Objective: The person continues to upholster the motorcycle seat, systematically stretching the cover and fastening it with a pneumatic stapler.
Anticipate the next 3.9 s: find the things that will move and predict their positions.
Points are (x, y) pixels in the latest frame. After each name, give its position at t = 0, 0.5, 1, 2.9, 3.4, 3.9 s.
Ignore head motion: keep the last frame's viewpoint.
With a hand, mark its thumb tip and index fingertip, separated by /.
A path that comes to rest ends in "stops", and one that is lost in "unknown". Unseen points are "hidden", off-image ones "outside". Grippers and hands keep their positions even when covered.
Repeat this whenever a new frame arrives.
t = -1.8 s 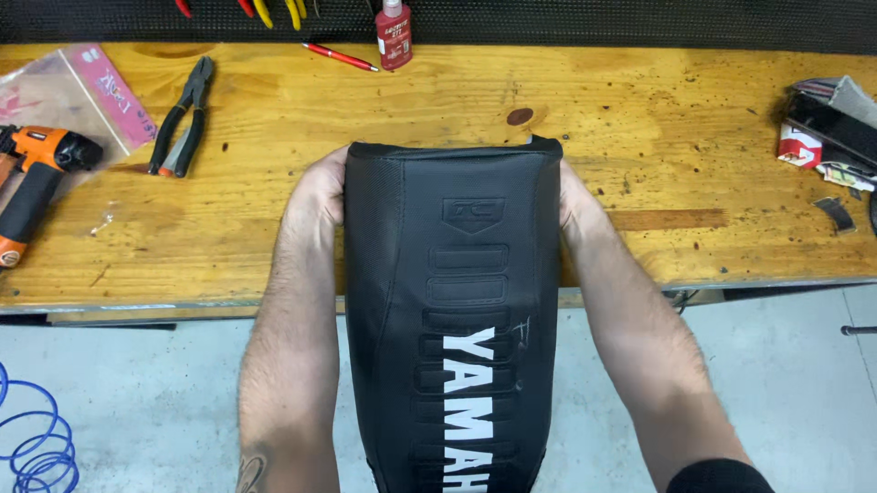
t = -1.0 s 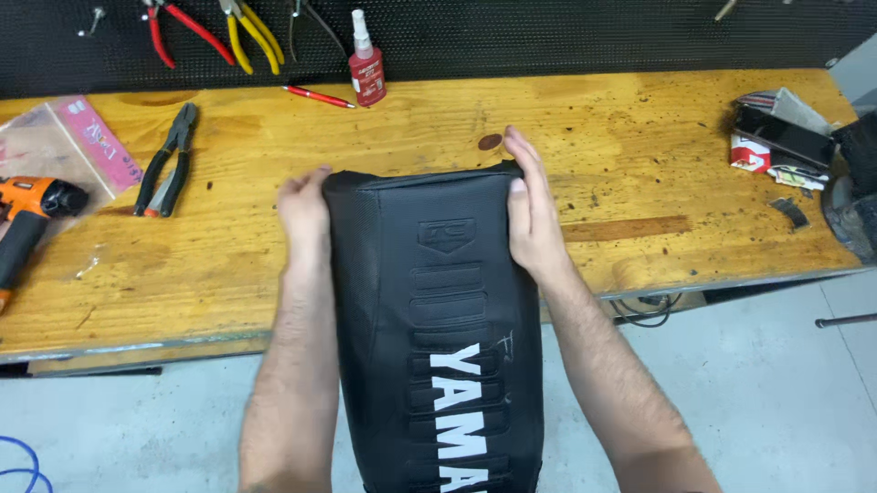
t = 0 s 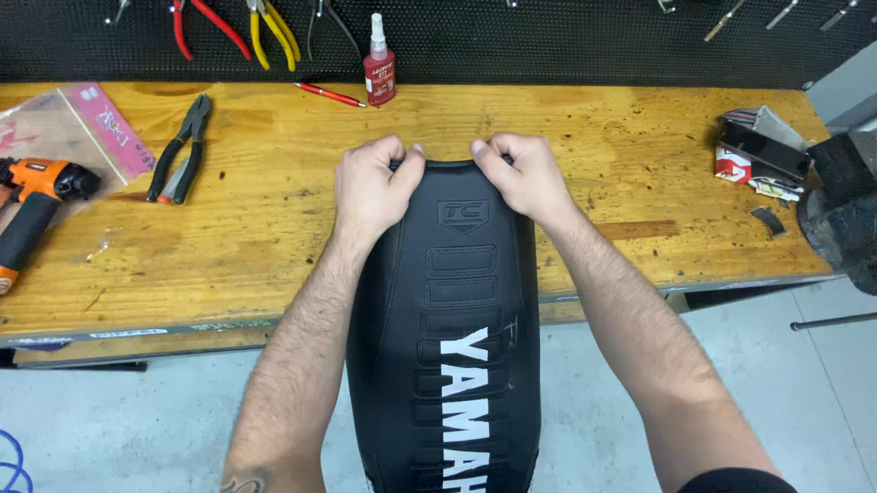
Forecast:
left hand: (421, 155)/(400, 181) (413, 151)/(408, 162) (479, 180)/(441, 177) (479, 158)/(444, 167) unknown
right hand: (475, 154)/(497, 182) (469, 149)/(476, 165) (474, 139)/(487, 163) (440, 364)/(436, 331) (410, 387)/(417, 312) (529, 291)/(559, 254)

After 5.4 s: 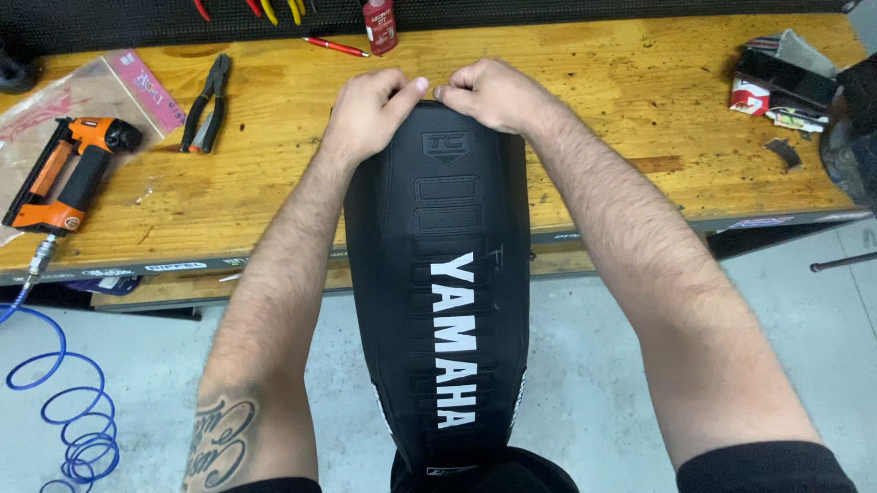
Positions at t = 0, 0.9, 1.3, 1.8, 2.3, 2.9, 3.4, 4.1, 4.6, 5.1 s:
left hand: (426, 83)/(400, 110) (358, 117)/(346, 118) (338, 104)/(344, 129) (337, 99)/(335, 116) (333, 100)/(333, 125) (368, 111)/(357, 108) (347, 86)/(336, 115) (362, 92)/(355, 104) (345, 87)/(353, 108) (338, 92)/(343, 115)
right hand: (433, 98)/(467, 119) (431, 115)/(454, 104) (427, 108)/(452, 101) (412, 107)/(441, 104) (461, 104)/(478, 101) (466, 95)/(469, 97) (469, 77)/(472, 75) (457, 105)/(479, 104) (489, 90)/(505, 95) (513, 95)/(518, 100)

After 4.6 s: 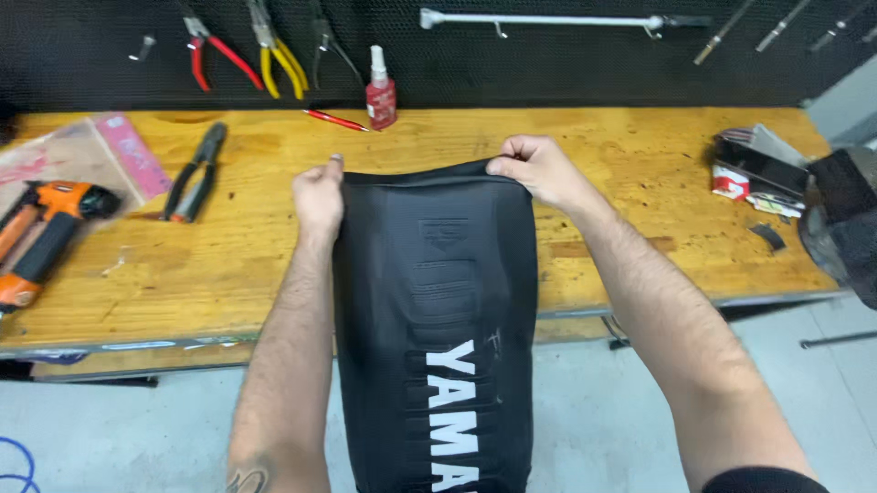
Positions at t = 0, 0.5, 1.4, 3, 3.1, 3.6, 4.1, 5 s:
black Yamaha motorcycle seat with cover: (438, 345) (437, 349) (430, 361) (467, 319) (411, 328) (434, 336) (439, 339) (432, 335)
left hand: (342, 163)/(349, 183) (334, 167)/(338, 190) (343, 169)/(331, 190) unknown
right hand: (488, 175)/(504, 180) (512, 181)/(517, 186) (495, 186)/(492, 196) (491, 186)/(483, 183) (486, 178)/(475, 180) (529, 168)/(503, 181) (538, 160)/(511, 181) (526, 157)/(506, 179)

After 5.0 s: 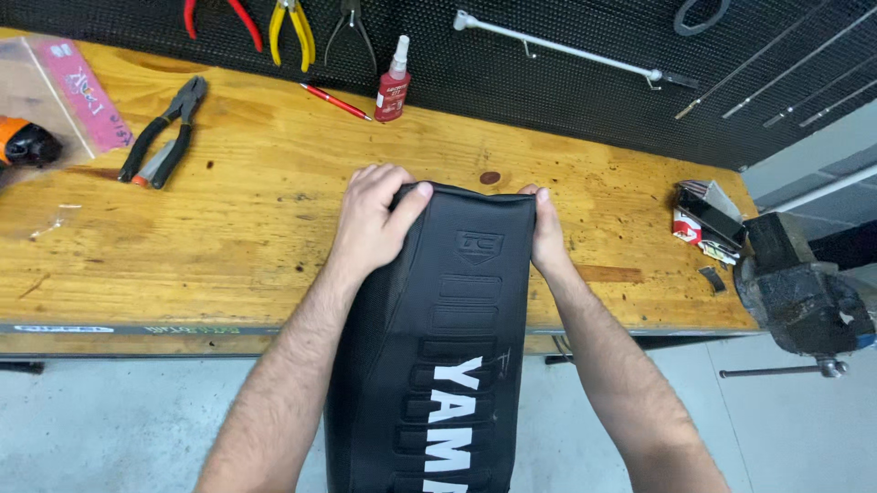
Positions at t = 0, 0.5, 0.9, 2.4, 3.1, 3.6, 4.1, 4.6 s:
black Yamaha motorcycle seat with cover: (434, 362) (445, 368) (457, 377) (442, 370) (453, 361) (439, 364) (433, 354) (429, 357)
left hand: (430, 194)/(417, 200) (412, 181)/(412, 167) (494, 230)/(456, 217) (501, 310)/(434, 267) (411, 226)/(354, 200) (356, 226)/(344, 241) (326, 208)/(322, 230) (357, 233)/(327, 227)
right hand: (542, 187)/(515, 204) (528, 189)/(521, 180) (490, 230)/(506, 202) (491, 191)/(499, 218) (533, 215)/(535, 172) (529, 231)/(528, 232) (520, 237)/(516, 251) (517, 235)/(514, 257)

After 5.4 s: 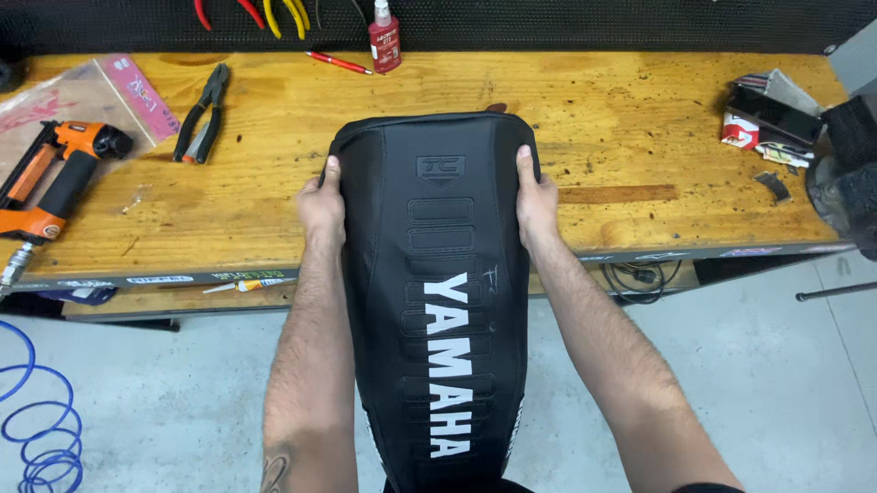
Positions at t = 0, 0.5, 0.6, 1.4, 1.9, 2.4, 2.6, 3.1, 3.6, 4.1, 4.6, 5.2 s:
left hand: (334, 158)/(341, 182) (338, 153)/(349, 178) (339, 156)/(350, 183) (335, 161)/(327, 170) (372, 126)/(364, 108) (385, 107)/(368, 103) (391, 114)/(363, 102) (368, 103)/(365, 102) (431, 125)/(419, 139) (446, 145)/(432, 134) (456, 148)/(436, 141) (461, 173)/(439, 141)
right hand: (521, 152)/(518, 182) (517, 158)/(534, 149) (497, 165)/(512, 144) (418, 141)/(445, 138) (420, 143)/(445, 138) (419, 142)/(440, 121) (422, 140)/(429, 116) (428, 128)/(438, 137) (448, 124)/(456, 133) (451, 107)/(467, 136) (452, 105)/(471, 143) (456, 100)/(468, 134)

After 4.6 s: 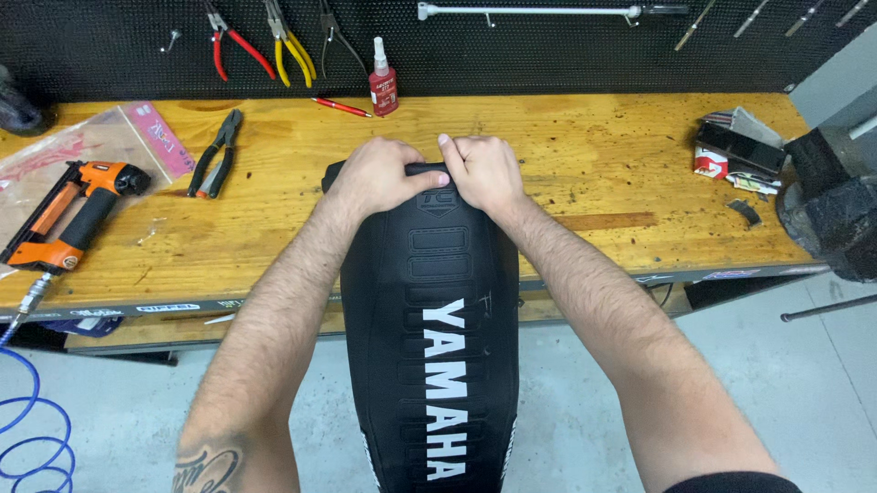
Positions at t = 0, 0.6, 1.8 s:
black Yamaha motorcycle seat with cover: (432, 310) (432, 308) (403, 381)
left hand: (448, 182)/(431, 176) (453, 205)/(433, 177) (425, 275)/(407, 229)
right hand: (444, 145)/(462, 178) (448, 141)/(459, 170) (424, 280)/(427, 230)

